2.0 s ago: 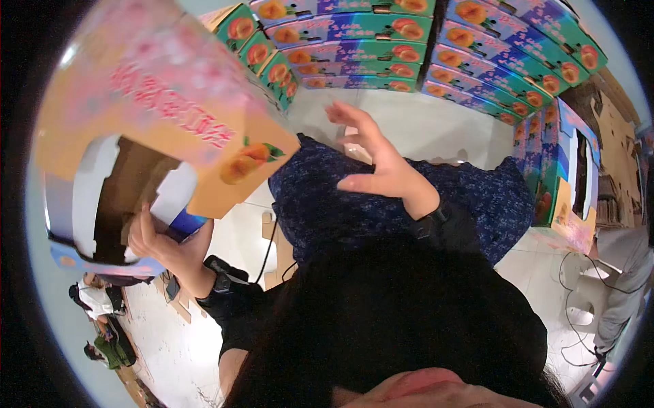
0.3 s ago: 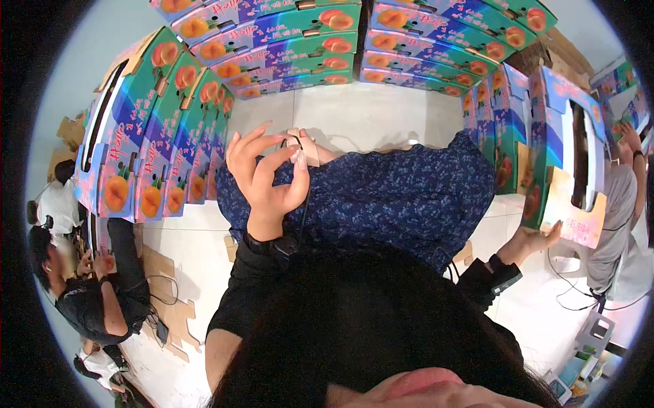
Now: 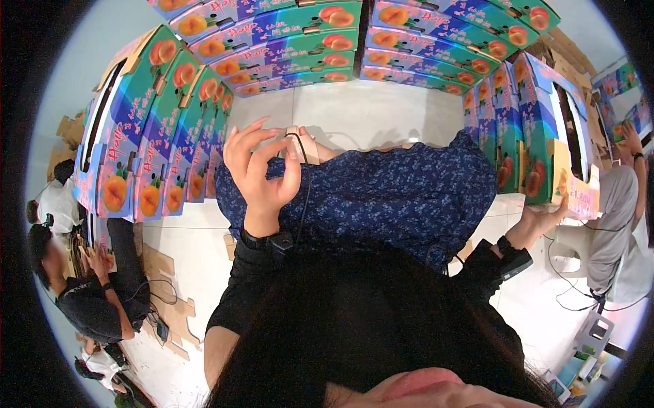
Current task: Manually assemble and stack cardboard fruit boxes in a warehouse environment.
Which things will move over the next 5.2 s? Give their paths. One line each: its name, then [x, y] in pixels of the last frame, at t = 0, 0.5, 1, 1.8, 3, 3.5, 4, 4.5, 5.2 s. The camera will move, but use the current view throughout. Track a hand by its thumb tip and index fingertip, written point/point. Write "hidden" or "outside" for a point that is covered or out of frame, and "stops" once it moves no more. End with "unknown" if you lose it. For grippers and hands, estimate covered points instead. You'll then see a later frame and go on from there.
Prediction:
peach-print cardboard box: [557, 138] [548, 129] [530, 126] stops
peach-print cardboard box: [125, 124] [125, 124] [119, 116] [119, 106] [599, 145] [580, 131] [631, 99] stops
left hand: [288, 148]/[284, 142] [224, 134]/[184, 118] [132, 116]/[102, 122] [123, 174]/[53, 155] [272, 101]/[218, 35] [275, 110]/[253, 48] [264, 123]/[245, 73] [253, 126]/[229, 81] [256, 135]/[237, 107]
right hand: [568, 196]/[562, 175] [564, 191]/[563, 188] [492, 148]/[512, 136] [438, 152]/[459, 114] [593, 248]/[596, 228] [601, 208]/[599, 194] [596, 206]/[607, 206] [606, 176]/[617, 170] [474, 46]/[479, 10]

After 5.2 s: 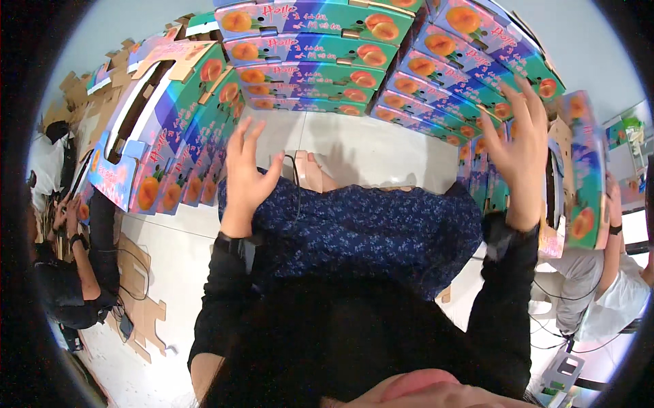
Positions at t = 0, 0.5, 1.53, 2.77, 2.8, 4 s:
peach-print cardboard box: [496, 41] [494, 34] [557, 80] [562, 178] [561, 177] [544, 159]
left hand: [276, 154]/[264, 122] [275, 161]/[274, 145] [278, 168]/[275, 153] [283, 164]/[282, 152] stops
right hand: [494, 116]/[506, 86] [513, 67]/[525, 28] [568, 126]/[591, 100] [559, 187]/[572, 187] [556, 189]/[566, 189] [467, 18]/[479, 12]

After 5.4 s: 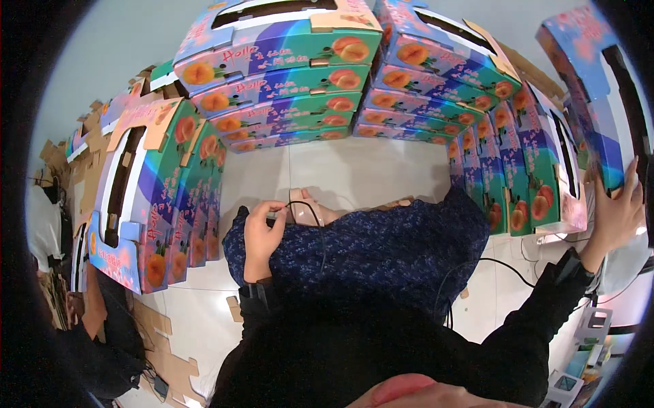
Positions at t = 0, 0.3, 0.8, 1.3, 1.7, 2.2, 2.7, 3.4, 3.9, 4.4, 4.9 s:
peach-print cardboard box: [603, 102] [581, 144] [564, 147] [567, 141] [571, 144] stops
right hand: [606, 171]/[633, 156] [592, 185]/[591, 165] [580, 165]/[582, 155] [583, 153]/[596, 152] [451, 165]/[449, 142] [370, 201]/[375, 201] [373, 227]/[370, 212] [369, 221]/[367, 210] [376, 225]/[378, 221] [376, 232]/[389, 227] [376, 230]/[383, 226]

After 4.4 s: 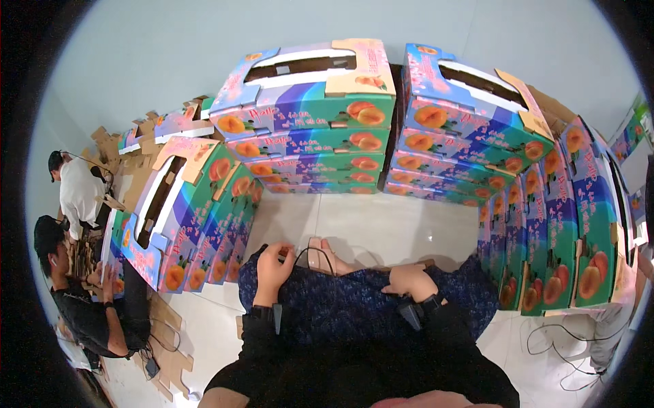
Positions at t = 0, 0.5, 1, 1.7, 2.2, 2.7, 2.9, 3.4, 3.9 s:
right hand: [385, 290]/[400, 287] [387, 288]/[395, 285] [383, 288]/[395, 284] [382, 286]/[394, 282] [382, 283]/[392, 280] [427, 213]/[435, 182] [481, 133]/[512, 103] [502, 130]/[529, 116] [505, 137]/[530, 114]

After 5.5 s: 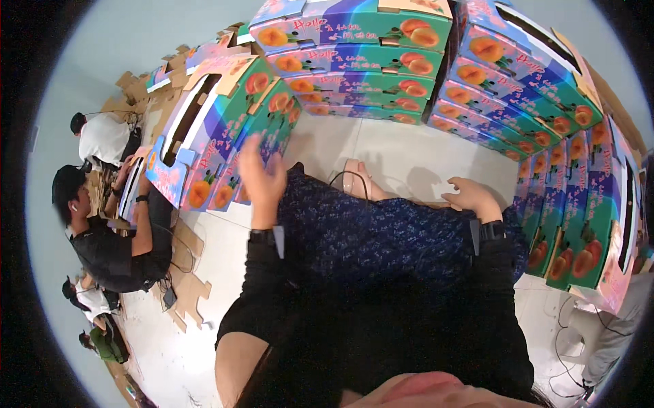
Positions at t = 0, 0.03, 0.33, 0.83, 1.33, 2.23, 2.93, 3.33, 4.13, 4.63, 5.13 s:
left hand: [276, 156]/[259, 136] [263, 153]/[244, 134] [207, 147]/[181, 136] [214, 151]/[186, 133] [216, 150]/[187, 133] [191, 193]/[213, 190] [215, 209]/[211, 204] [243, 193]/[212, 215] [231, 186]/[207, 209] [227, 178]/[212, 187] [245, 181]/[220, 212]

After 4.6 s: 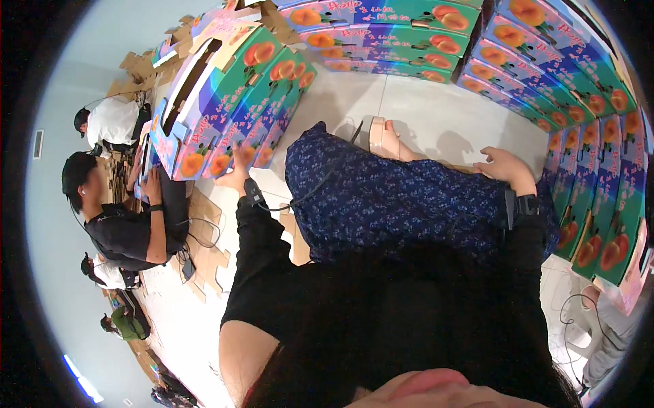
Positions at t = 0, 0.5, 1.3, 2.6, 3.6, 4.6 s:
peach-print cardboard box: [147, 161] [147, 161] [147, 161] [147, 161] [239, 219] [120, 222]
left hand: [235, 146]/[221, 158] [256, 147]/[233, 181] [259, 147]/[224, 184] [259, 151]/[223, 178] [266, 208]/[234, 208] [162, 199]/[125, 231]

